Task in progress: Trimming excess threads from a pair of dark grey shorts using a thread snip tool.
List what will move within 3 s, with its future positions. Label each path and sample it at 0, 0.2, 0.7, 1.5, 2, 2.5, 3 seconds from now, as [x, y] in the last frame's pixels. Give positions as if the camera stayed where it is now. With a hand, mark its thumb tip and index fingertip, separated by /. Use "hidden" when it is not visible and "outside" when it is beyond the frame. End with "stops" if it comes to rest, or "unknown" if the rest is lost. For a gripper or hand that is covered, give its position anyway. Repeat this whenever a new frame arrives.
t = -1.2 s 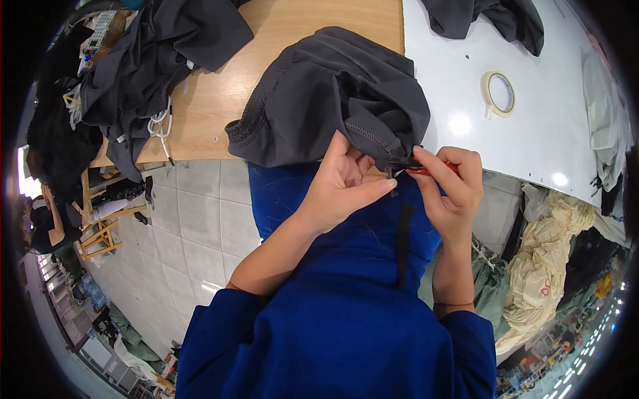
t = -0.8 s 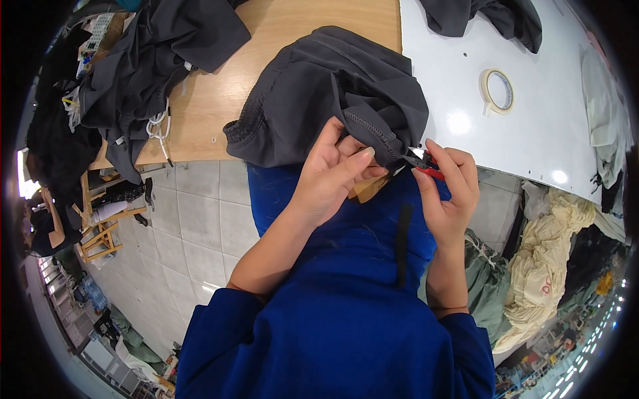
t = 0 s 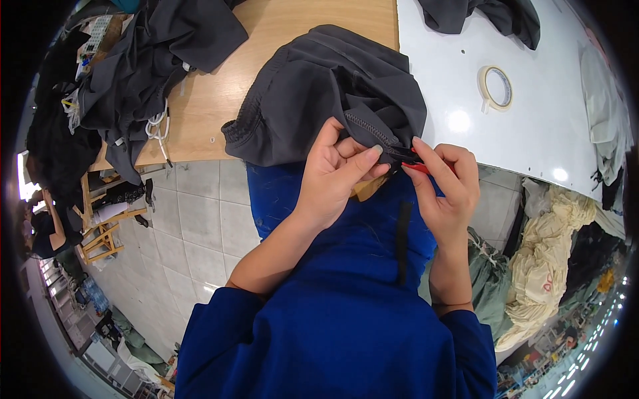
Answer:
dark grey shorts: [321, 98] [321, 98] [325, 98] [327, 102] [363, 105] [347, 43] [329, 73]
red and black thread snips: [413, 163] [412, 162] [406, 188] [428, 139] [497, 149] [538, 141] [508, 150]
left hand: [373, 150]/[366, 122] [372, 149]/[364, 122] [354, 137]/[369, 125] [379, 195]/[389, 182] [264, 96]/[257, 82] [212, 75]/[209, 51] [219, 79]/[223, 71]
right hand: [410, 169]/[418, 142] [408, 170]/[414, 143] [389, 170]/[401, 147] [419, 138]/[420, 119] [484, 139]/[481, 128] [519, 130]/[520, 110] [501, 134]/[499, 123]

